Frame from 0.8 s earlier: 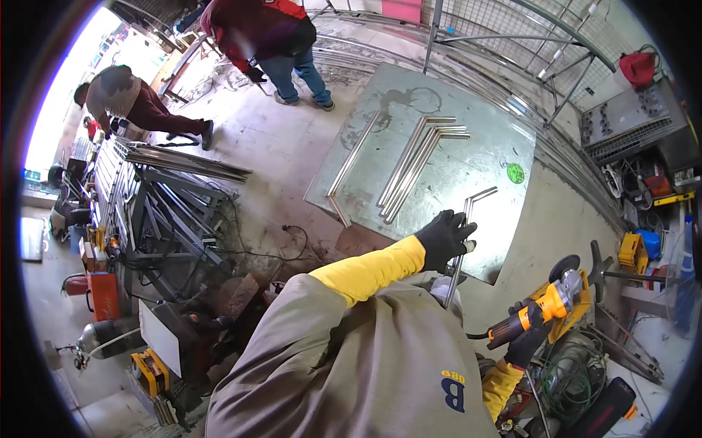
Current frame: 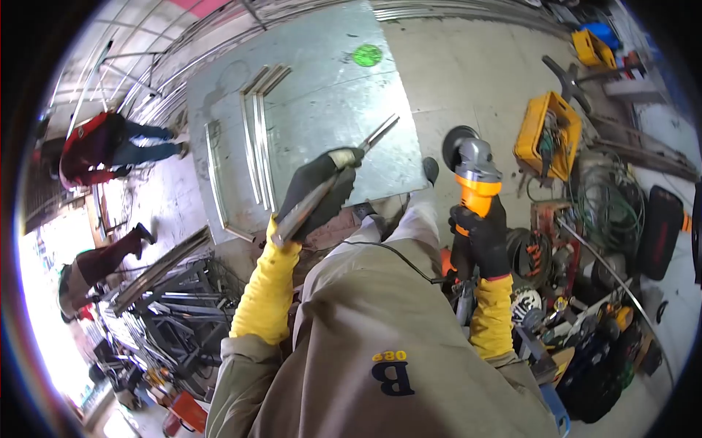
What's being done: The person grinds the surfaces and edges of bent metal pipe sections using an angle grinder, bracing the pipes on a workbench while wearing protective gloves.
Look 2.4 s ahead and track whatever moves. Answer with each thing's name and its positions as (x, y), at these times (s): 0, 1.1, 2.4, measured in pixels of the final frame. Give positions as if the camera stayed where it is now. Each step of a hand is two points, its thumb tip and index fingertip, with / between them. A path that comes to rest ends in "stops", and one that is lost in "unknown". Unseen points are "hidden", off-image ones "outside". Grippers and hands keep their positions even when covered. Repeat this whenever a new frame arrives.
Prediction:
bent steel pipe: (332, 183) (364, 200) (356, 200)
yellow angle grinder: (475, 191) (464, 200) (456, 201)
left hand: (351, 177)/(358, 162) (368, 218)/(374, 199) (364, 214)/(370, 197)
right hand: (457, 208)/(465, 194) (450, 215)/(457, 196) (442, 218)/(452, 203)

